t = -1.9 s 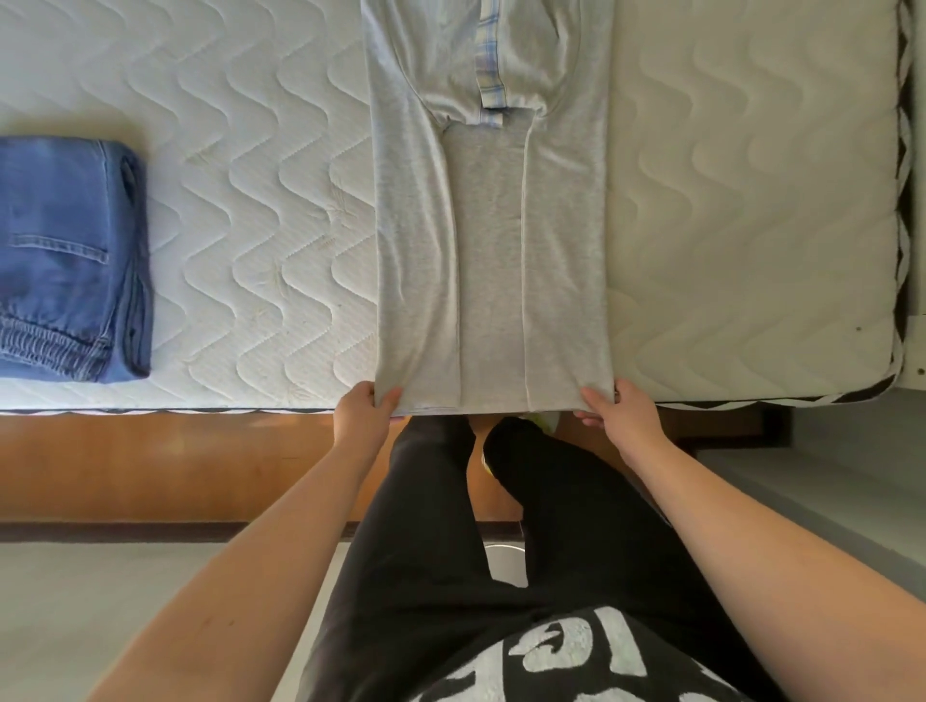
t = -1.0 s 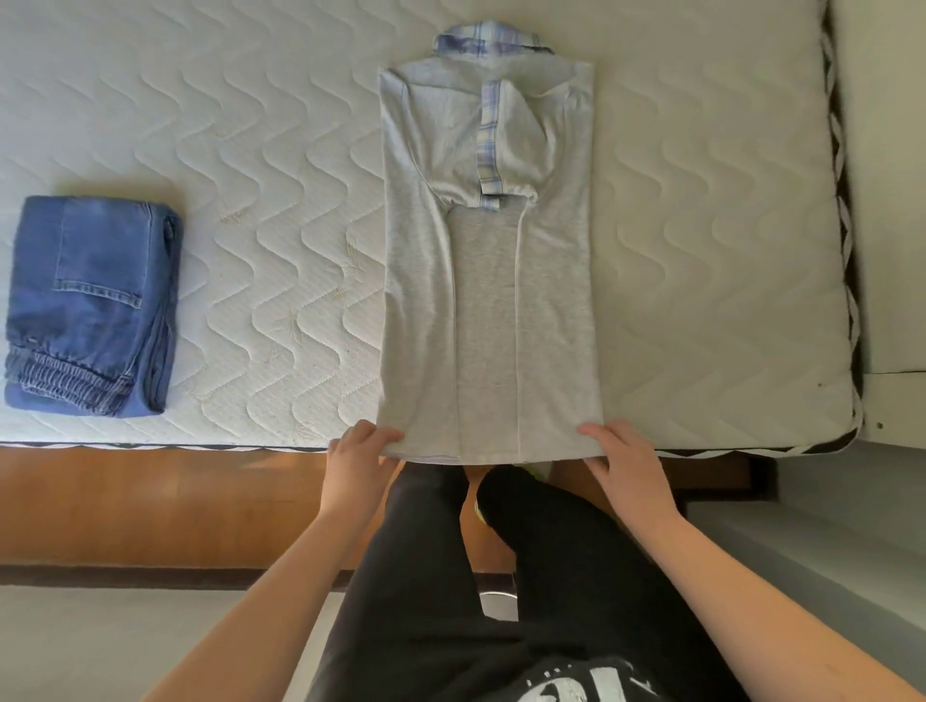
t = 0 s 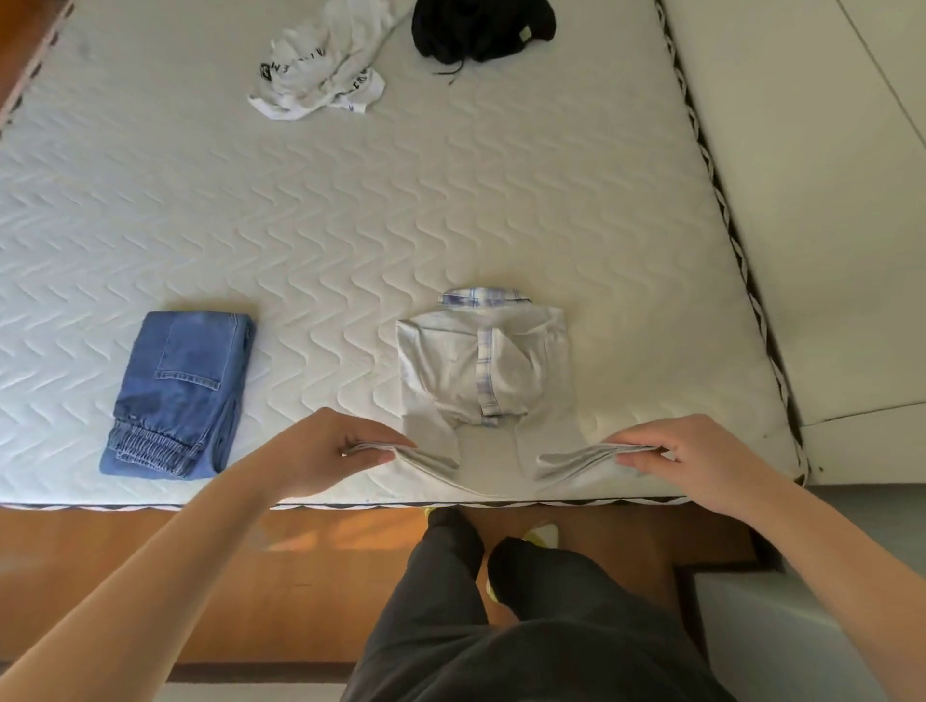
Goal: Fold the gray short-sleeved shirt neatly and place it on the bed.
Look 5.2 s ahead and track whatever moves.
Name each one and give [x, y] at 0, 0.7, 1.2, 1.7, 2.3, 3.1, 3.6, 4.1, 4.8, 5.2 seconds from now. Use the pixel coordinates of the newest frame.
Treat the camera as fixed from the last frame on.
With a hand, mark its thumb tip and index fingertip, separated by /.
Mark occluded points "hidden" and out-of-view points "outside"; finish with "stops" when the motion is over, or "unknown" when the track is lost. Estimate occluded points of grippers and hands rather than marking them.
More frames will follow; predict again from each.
gray short-sleeved shirt with plaid collar: [486, 398] [482, 367] [482, 379] [484, 374] [484, 368] [478, 221] [485, 293] [486, 290] [485, 280] [485, 288]
left hand: [396, 453]/[418, 442] [415, 321]/[433, 314] [447, 323]/[445, 317] [448, 305]/[440, 299] [446, 312]/[443, 302] [413, 249]/[419, 244] [434, 375]/[445, 343] [458, 318]/[457, 316] [473, 303]/[484, 294] [474, 333]/[485, 304]
right hand: [618, 461]/[599, 433] [558, 324]/[551, 316] [520, 318]/[524, 311] [524, 306]/[529, 295] [520, 316]/[529, 302] [541, 253]/[530, 242] [521, 368]/[531, 338] [523, 313]/[522, 317] [545, 314]/[539, 309] [538, 317]/[531, 333]

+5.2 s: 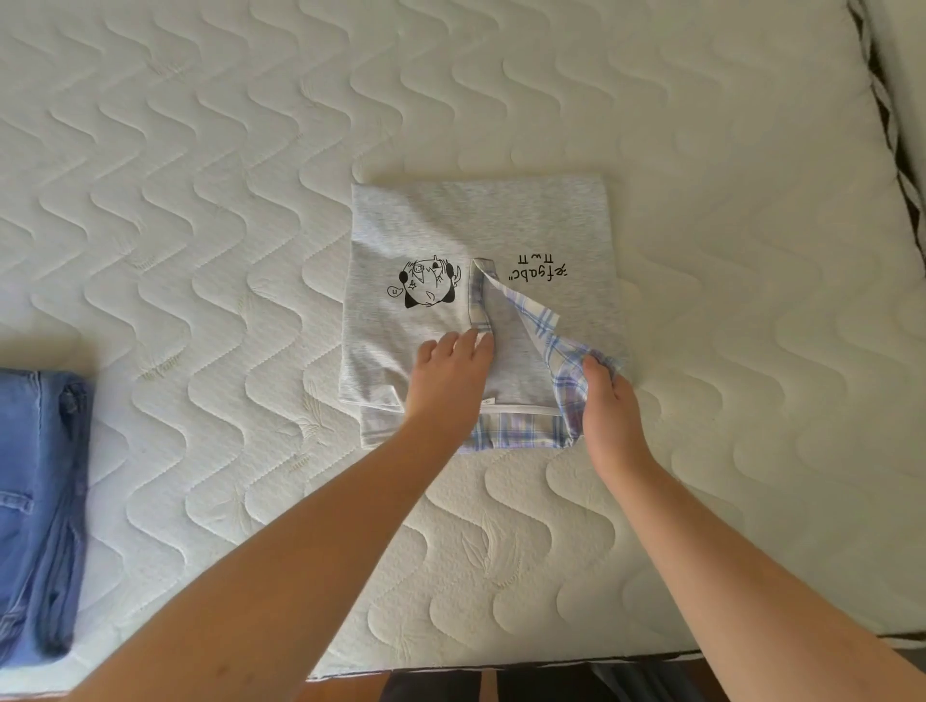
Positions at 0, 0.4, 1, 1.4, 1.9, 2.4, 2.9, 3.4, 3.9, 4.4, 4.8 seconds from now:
gray short-sleeved shirt with plaid collar: [483, 301] [487, 299] [484, 300] [484, 299] [482, 300] [483, 301] [484, 306] [487, 303] [505, 339] [543, 366] [560, 370]
left hand: [468, 379]/[483, 326] [480, 339]/[484, 339] [461, 371]/[464, 350] [466, 342]/[450, 352] [450, 344]/[427, 329] [418, 425]/[407, 405] [383, 404]/[350, 396] [382, 399]/[380, 411] [461, 473]/[460, 478] [552, 524]/[545, 576] [610, 441]/[606, 435]
right hand: [585, 361]/[569, 381] [590, 363]/[584, 382] [513, 378]/[498, 356] [495, 348]/[506, 335] [555, 357]/[571, 353] [565, 423]/[578, 432] [573, 431]/[573, 448] [556, 407]/[552, 421] [607, 421]/[611, 411] [668, 423]/[670, 434] [611, 523]/[590, 537]

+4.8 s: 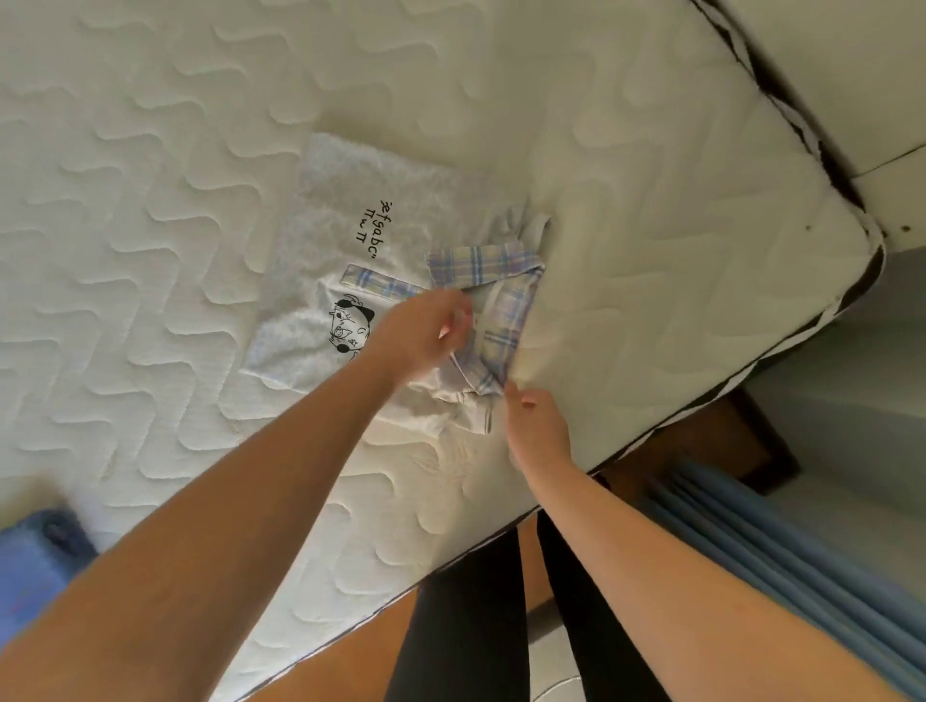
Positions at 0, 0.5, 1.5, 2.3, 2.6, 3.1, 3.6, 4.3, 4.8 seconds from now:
gray short-sleeved shirt with plaid collar: [398, 282] [403, 291] [410, 310] outside hidden hidden hidden hidden outside
left hand: [463, 316]/[463, 314] [483, 225]/[492, 190] [441, 245]/[420, 243] unknown
right hand: [512, 380]/[513, 400] [428, 417]/[430, 421] [475, 370]/[462, 353] unknown

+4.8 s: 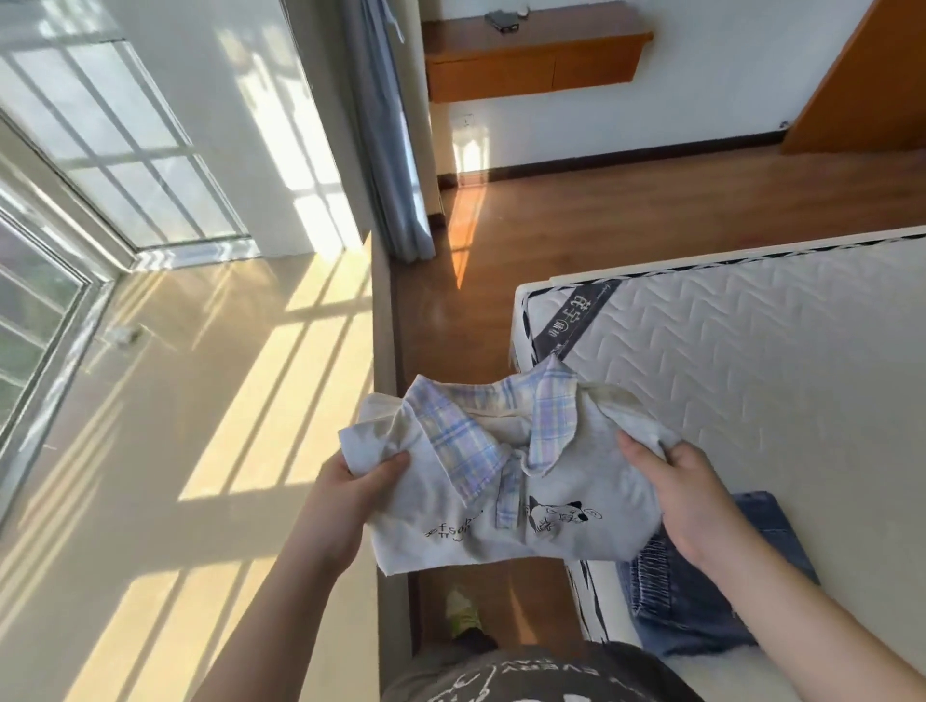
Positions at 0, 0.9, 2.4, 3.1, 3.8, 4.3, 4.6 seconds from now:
gray short-sleeved shirt with plaid collar: [506, 472] [517, 220] [640, 205] [644, 241] [624, 362] [620, 375] [628, 395]
left hand: [406, 458]/[411, 446] [464, 199]/[464, 204] [666, 180]/[678, 181] [694, 240]/[696, 240] [684, 384]/[687, 386] [698, 427]/[703, 433] [723, 451]/[726, 458]
right hand: [619, 437]/[602, 425] [578, 206]/[573, 212] [639, 235]/[642, 236] [610, 257]/[621, 264] [574, 392]/[588, 391] [590, 434]/[594, 438] [601, 464]/[602, 466]

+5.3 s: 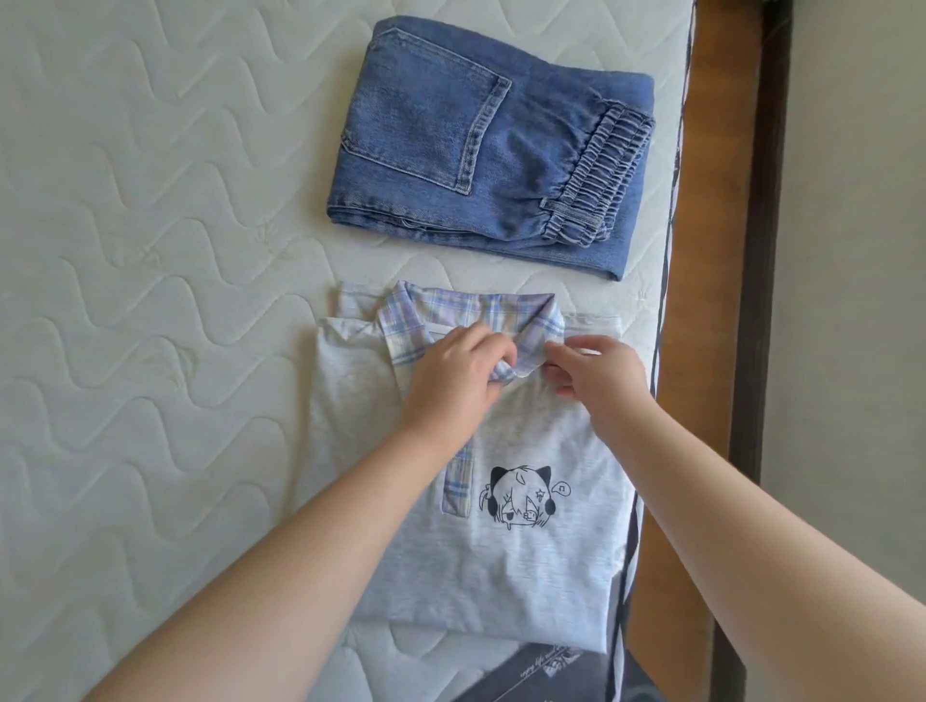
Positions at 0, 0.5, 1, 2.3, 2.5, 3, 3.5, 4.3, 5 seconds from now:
left hand: [487, 386]/[502, 369] [501, 427]/[497, 421] [413, 293]/[398, 265] [333, 329]/[318, 322] [335, 328]/[329, 331] [341, 323]/[336, 314] [337, 310]/[342, 310] [354, 313]/[344, 308] [342, 318]/[335, 312]
right hand: [548, 341]/[557, 343] [578, 325]/[576, 324] [538, 315]/[567, 338] [637, 357]/[645, 350] [618, 377]/[627, 369] [615, 357]/[615, 345] [603, 352]/[596, 358] [581, 356]/[596, 354] [602, 349]/[608, 347]

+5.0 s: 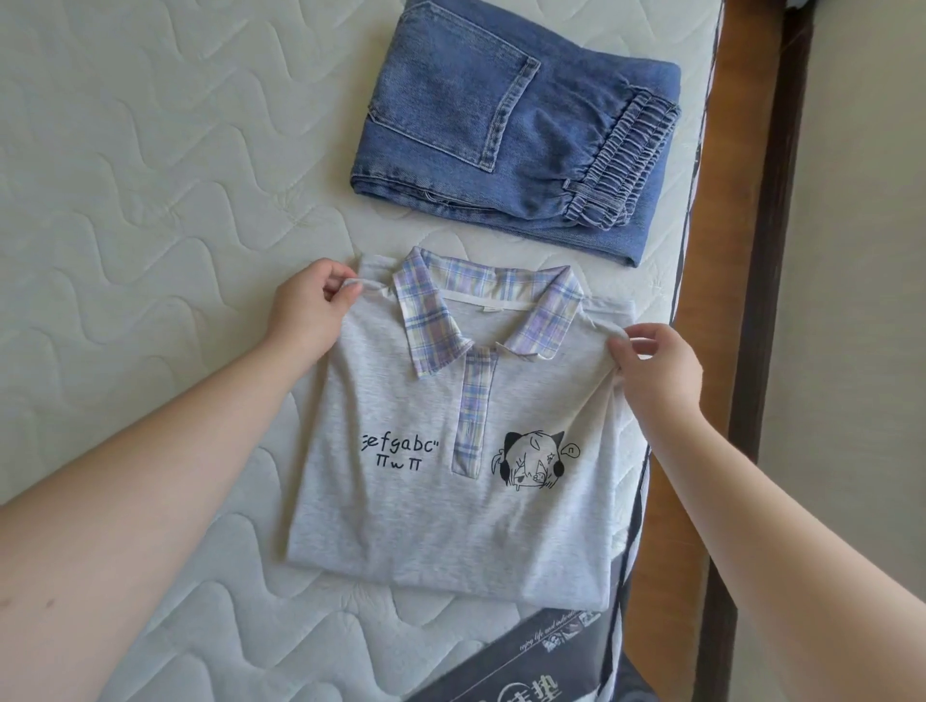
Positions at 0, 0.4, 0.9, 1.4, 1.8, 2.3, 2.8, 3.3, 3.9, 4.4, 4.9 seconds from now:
left hand: [359, 290]/[352, 283] [356, 349]/[331, 329] [328, 411]/[320, 425] [339, 367]/[329, 366] [348, 290]/[343, 304] [354, 281]/[350, 285] [384, 330]/[373, 297] [431, 448]/[413, 394] [412, 519]/[394, 466] [312, 538]/[291, 507] [303, 535]/[287, 540]
right hand: [617, 332]/[623, 330] [587, 377]/[633, 356] [623, 442]/[615, 457] [620, 373]/[614, 372] [636, 367]/[629, 375] [628, 328]/[630, 335] [552, 361]/[577, 327] [531, 443]/[573, 396] [466, 518]/[498, 461] [562, 561]/[612, 519] [579, 579]/[611, 615]

